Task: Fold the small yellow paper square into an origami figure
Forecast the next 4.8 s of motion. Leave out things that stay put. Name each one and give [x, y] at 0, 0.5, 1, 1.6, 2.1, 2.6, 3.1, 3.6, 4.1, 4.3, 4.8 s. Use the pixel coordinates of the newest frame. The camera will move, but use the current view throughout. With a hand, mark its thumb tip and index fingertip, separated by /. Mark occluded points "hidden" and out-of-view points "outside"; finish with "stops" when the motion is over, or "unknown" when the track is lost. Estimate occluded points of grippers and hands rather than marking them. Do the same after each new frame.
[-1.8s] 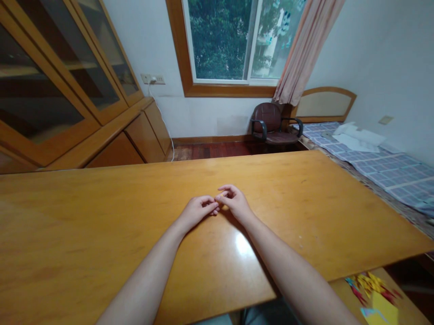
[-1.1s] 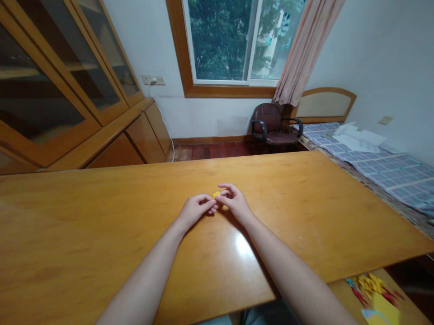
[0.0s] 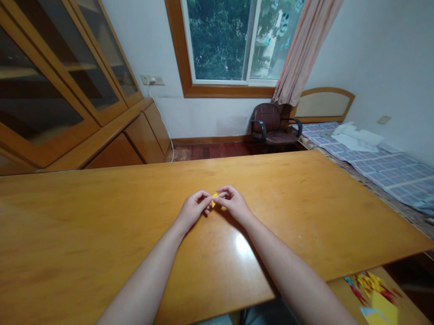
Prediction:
left hand: [213, 199]/[210, 202] [215, 201]/[214, 205] [217, 202]/[215, 206] [216, 201]/[213, 204] [213, 199]/[211, 202] [211, 196]/[209, 193] [211, 197]/[210, 192] [213, 199]/[214, 197] [213, 199]/[213, 196] [210, 195]/[209, 194] [210, 194]/[209, 198]

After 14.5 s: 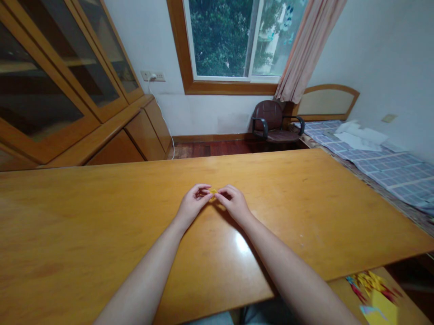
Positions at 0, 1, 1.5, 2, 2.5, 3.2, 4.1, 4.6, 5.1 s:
left hand: [213, 196]/[210, 189] [210, 193]/[207, 187] [212, 195]/[209, 190] [212, 195]/[210, 191] [213, 198]/[212, 197] [212, 198]/[213, 199] [212, 196]/[210, 192] stops
right hand: [216, 195]/[216, 198] [219, 193]/[217, 192] [218, 195]/[217, 191] [218, 197]/[215, 197] [218, 195]/[216, 195] [216, 196]/[215, 196] [216, 196]/[217, 190] stops

